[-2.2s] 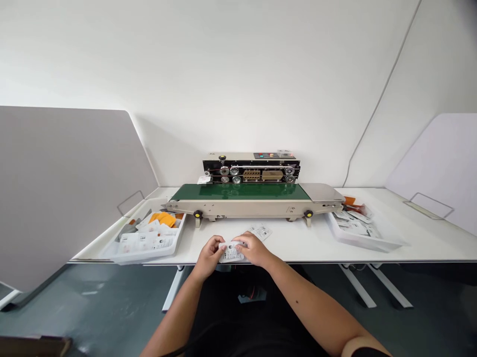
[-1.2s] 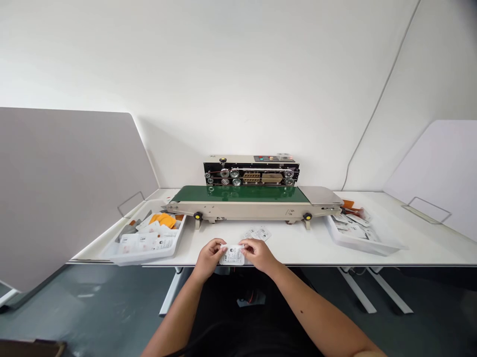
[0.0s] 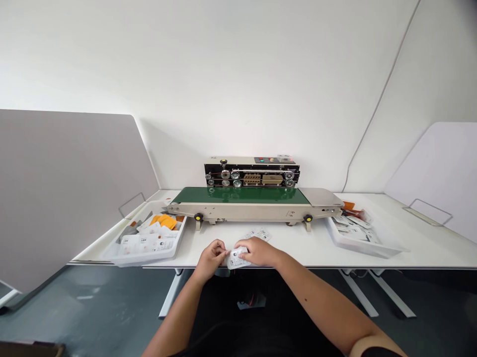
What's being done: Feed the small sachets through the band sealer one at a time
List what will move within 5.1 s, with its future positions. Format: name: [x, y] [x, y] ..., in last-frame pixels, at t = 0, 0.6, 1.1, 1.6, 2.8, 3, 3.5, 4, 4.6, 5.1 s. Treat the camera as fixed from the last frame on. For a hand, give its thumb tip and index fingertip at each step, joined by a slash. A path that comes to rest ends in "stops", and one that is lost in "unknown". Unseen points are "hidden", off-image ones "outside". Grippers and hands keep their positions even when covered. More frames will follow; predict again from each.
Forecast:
white printed sachet: [238, 258] [301, 181] [281, 183] [224, 183] [224, 183] [224, 183] [224, 183] [224, 183] hidden hidden
white printed sachet: hidden [251, 250] [251, 250] [251, 250] [247, 249] [246, 251] [239, 266] [237, 264] [235, 247] [292, 174]
right hand: [242, 255]/[236, 249] [301, 184]/[302, 182] [283, 186]/[286, 183] [276, 192]/[283, 183] [249, 257]/[245, 244] [254, 244]/[247, 239] [236, 261]/[233, 259] [239, 257]/[237, 255] [237, 254]/[235, 250] [293, 179]/[294, 176]

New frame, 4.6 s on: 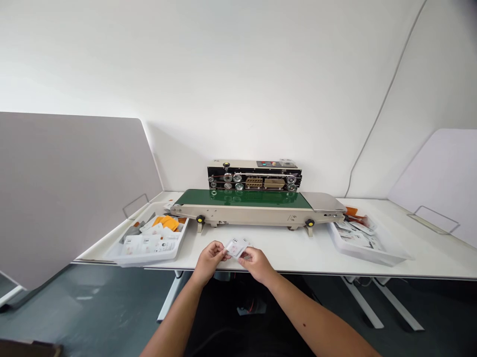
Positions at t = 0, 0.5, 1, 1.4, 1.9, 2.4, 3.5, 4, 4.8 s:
white printed sachet: [237, 249] [294, 178] [299, 186] [279, 188] [257, 187] [257, 187] [257, 187] [257, 187] hidden
white printed sachet: [252, 239] [252, 239] [252, 239] [252, 239] [236, 253] [250, 267] [249, 261] [246, 267] [295, 183]
left hand: [228, 250]/[224, 251] [230, 253]/[228, 253] [230, 254]/[228, 254] [230, 254]/[228, 254] [236, 264]/[238, 251] [239, 272]/[245, 249] [239, 264]/[239, 247] [237, 259]/[234, 257] [241, 274]/[245, 251]
right hand: [239, 257]/[237, 253] [295, 183]/[296, 180] [300, 191]/[300, 188] [282, 189]/[284, 188] [247, 256]/[244, 236] [247, 270]/[237, 256] [245, 262]/[242, 260] [245, 258]/[243, 258] [299, 187]/[300, 185]

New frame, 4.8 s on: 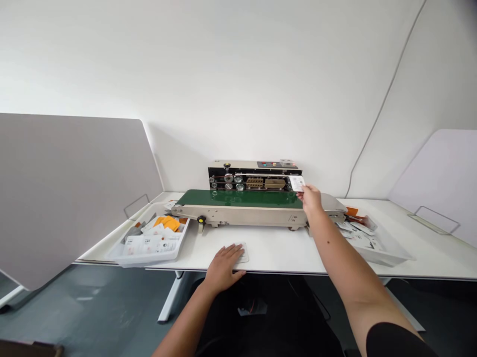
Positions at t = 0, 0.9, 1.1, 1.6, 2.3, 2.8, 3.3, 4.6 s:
white printed sachet: [297, 183] [283, 187] [273, 186] [273, 186] [273, 186] [273, 186] [273, 186] hidden
white printed sachet: [241, 253] [241, 253] [241, 253] [235, 251] [246, 262] [246, 261] [244, 257] [307, 181]
left hand: [242, 274]/[246, 251] [242, 273]/[245, 250] [242, 272]/[244, 252] [228, 250]/[232, 247] [235, 258]/[233, 255] [237, 260]/[237, 259] [235, 258]/[231, 259] [234, 265]/[235, 265]
right hand: [299, 187]/[300, 186] [286, 189]/[289, 188] [287, 189]/[289, 187] [244, 259]/[240, 241] [247, 256]/[243, 252] [251, 248]/[251, 247] [246, 255]/[244, 254] [305, 187]/[309, 182]

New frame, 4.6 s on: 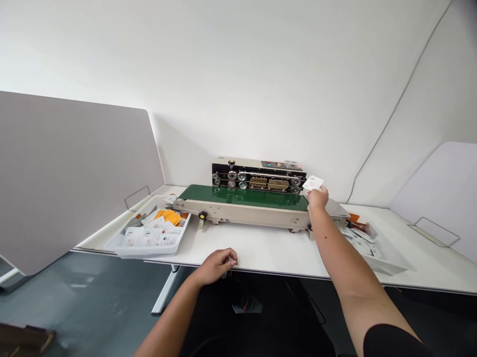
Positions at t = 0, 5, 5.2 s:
right hand: [309, 189]/[313, 184] [361, 236]/[366, 233] [366, 232]/[376, 230]

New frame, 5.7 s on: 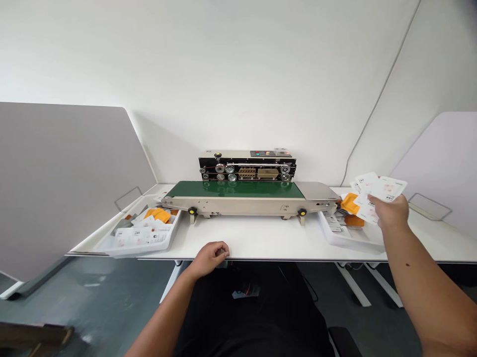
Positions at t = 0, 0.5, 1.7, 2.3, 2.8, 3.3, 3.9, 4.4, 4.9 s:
bunch of white and orange sachets: [374, 196] [346, 186] [238, 233] stops
white printed sachet: hidden hidden hidden [215, 239] [219, 244] [215, 258] [211, 248] [282, 175] [283, 179]
left hand: [227, 254]/[227, 256] [227, 254]/[227, 256] [228, 249]/[231, 240] [213, 239]/[216, 238] [221, 251]/[221, 246] stops
right hand: [365, 198]/[383, 194] [340, 188]/[355, 182] [234, 249]/[230, 232] [234, 250]/[233, 229] [227, 241]/[224, 239] [221, 250]/[221, 247] [231, 246]/[228, 241] [289, 180]/[289, 176] [293, 180]/[293, 177]

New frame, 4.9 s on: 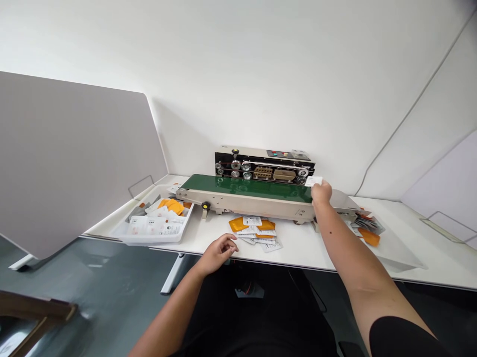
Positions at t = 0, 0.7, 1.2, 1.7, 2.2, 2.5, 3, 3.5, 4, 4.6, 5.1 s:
white printed sachet: [314, 181] [290, 178] [290, 178] [290, 178] [290, 178] [290, 178] [290, 178] [290, 178] hidden hidden hidden
orange sachet: hidden hidden hidden hidden [262, 225] [263, 226] [261, 232] [260, 233] [235, 258] [240, 255] [243, 258]
right hand: [314, 184]/[314, 180] [279, 211]/[274, 204] [263, 262]/[252, 253] [261, 233]/[260, 219] [264, 233]/[259, 230] [265, 233]/[263, 237] [263, 236]/[258, 226] [268, 235]/[257, 228] [237, 253]/[232, 234] [242, 245]/[238, 245] [245, 248]/[241, 248]

